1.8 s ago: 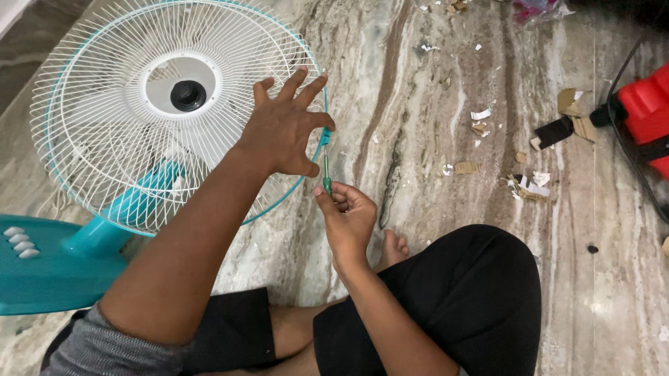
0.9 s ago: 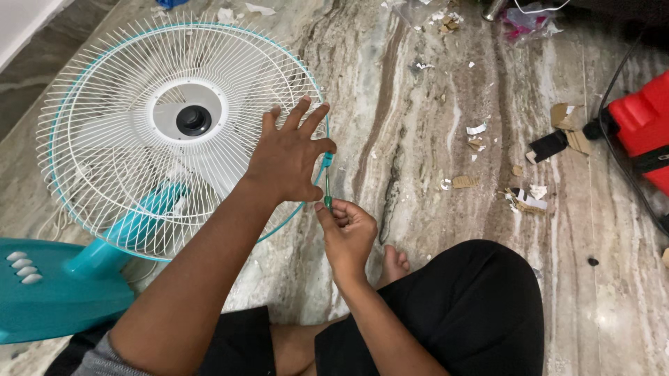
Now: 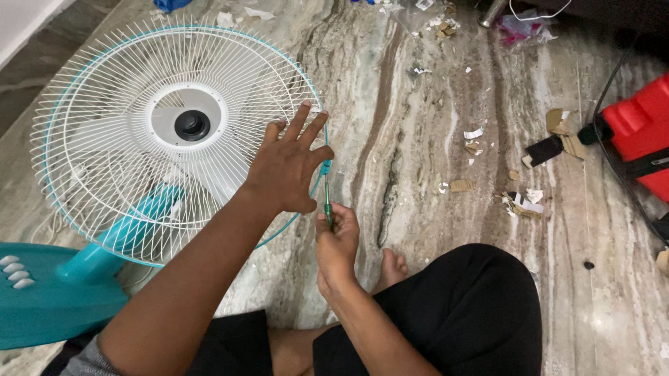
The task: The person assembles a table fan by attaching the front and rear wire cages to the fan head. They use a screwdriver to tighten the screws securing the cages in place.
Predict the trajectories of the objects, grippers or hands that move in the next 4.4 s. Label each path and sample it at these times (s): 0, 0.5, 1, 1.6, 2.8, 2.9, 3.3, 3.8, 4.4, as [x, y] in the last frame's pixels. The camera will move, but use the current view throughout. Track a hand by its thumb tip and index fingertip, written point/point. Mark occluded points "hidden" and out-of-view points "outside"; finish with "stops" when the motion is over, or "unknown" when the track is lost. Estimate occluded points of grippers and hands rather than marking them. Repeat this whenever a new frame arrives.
left hand: [307, 205]/[327, 159] [306, 204]/[322, 158] [319, 204]/[328, 132] [313, 206]/[317, 151] [312, 205]/[315, 166] [314, 202]/[316, 164] [314, 200]/[317, 158] stops
right hand: [318, 214]/[324, 207] [326, 211]/[321, 210] [320, 212]/[316, 203] [317, 205]/[320, 202] [318, 208]/[316, 209] [325, 202]/[317, 209] [328, 200]/[319, 203] [314, 206]/[313, 202] [314, 206]/[321, 197]

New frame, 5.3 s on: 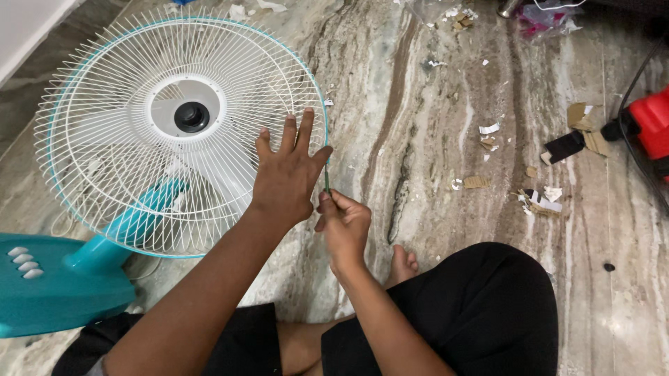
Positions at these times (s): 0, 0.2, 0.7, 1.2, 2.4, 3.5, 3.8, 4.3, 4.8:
teal table fan with white wire cage: [183, 138] [184, 139] [185, 137] [185, 141] [182, 139] [184, 138] [183, 139] [187, 140] [165, 132]
green-handled screwdriver: [327, 190] [324, 200] [326, 193] [328, 199] [327, 193] [326, 193] [326, 197] [325, 207] [328, 203]
left hand: [312, 202]/[326, 149] [313, 202]/[325, 151] [313, 199]/[325, 141] [316, 206]/[326, 151] [305, 205]/[326, 142] [311, 202]/[323, 152] [307, 200]/[322, 152] [317, 207]/[329, 147] [234, 186]/[186, 134]
right hand: [322, 193]/[314, 195] [326, 194]/[318, 192] [319, 204]/[320, 199] [330, 201]/[320, 204] [331, 190]/[322, 196] [320, 198]/[322, 192] [326, 201]/[320, 199] [329, 192]/[316, 201] [307, 200]/[311, 208]

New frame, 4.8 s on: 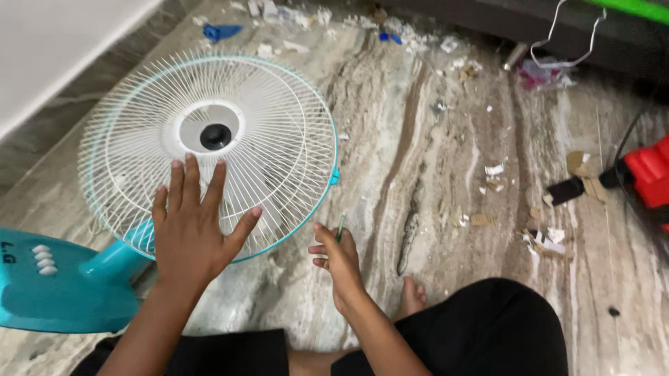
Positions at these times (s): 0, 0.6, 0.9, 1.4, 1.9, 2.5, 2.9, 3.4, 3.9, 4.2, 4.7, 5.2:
teal table fan with white wire cage: [204, 160] [206, 179] [209, 180] [211, 185] [215, 176] [217, 173] [210, 140] [200, 136] [199, 135] [188, 143] [164, 172] [132, 211]
green-handled screwdriver: [340, 232] [334, 225] [331, 226] [327, 232] [326, 221] [338, 214] [378, 174] [412, 138] [416, 117] [414, 120] [402, 150] [423, 158]
left hand: [259, 211]/[221, 163] [194, 214]/[118, 192] [124, 192]/[113, 189] [97, 156]/[126, 174] [118, 144]/[135, 154] [108, 140]/[128, 154] [72, 146]/[112, 143] [91, 191]/[108, 156] [135, 202]/[131, 171] [114, 212]/[69, 150] [28, 193]/outside [1, 169]/outside
right hand: [321, 228]/[324, 235] [286, 211]/[314, 213] [289, 214]/[297, 213] [290, 223]/[303, 216] [292, 219]/[303, 209] [310, 208]/[315, 195] [335, 182]/[362, 162] [344, 181]/[385, 122] [343, 187]/[392, 81] [336, 203]/[381, 92] [330, 227]/[380, 135] [318, 255]/[394, 103]

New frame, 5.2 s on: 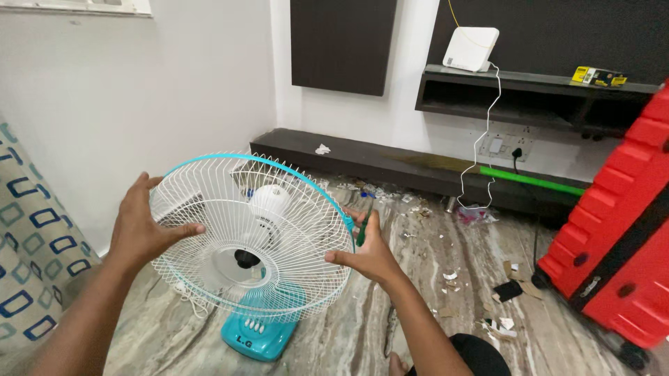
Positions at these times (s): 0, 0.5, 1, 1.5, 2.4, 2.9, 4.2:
green-handled screwdriver: [364, 226] [361, 226] [360, 230] [366, 253] [350, 301] [340, 321] [346, 292]
left hand: [205, 235]/[156, 178] [202, 246]/[152, 168] [198, 238]/[162, 168] [195, 243]/[160, 170] [227, 285]/[157, 272] [213, 310]/[195, 307] [211, 307]/[209, 298]
right hand: [328, 257]/[354, 210] [318, 256]/[355, 223] [318, 256]/[355, 228] [344, 257]/[359, 248] [319, 320]/[342, 294] [316, 328]/[334, 316] [315, 306]/[339, 280]

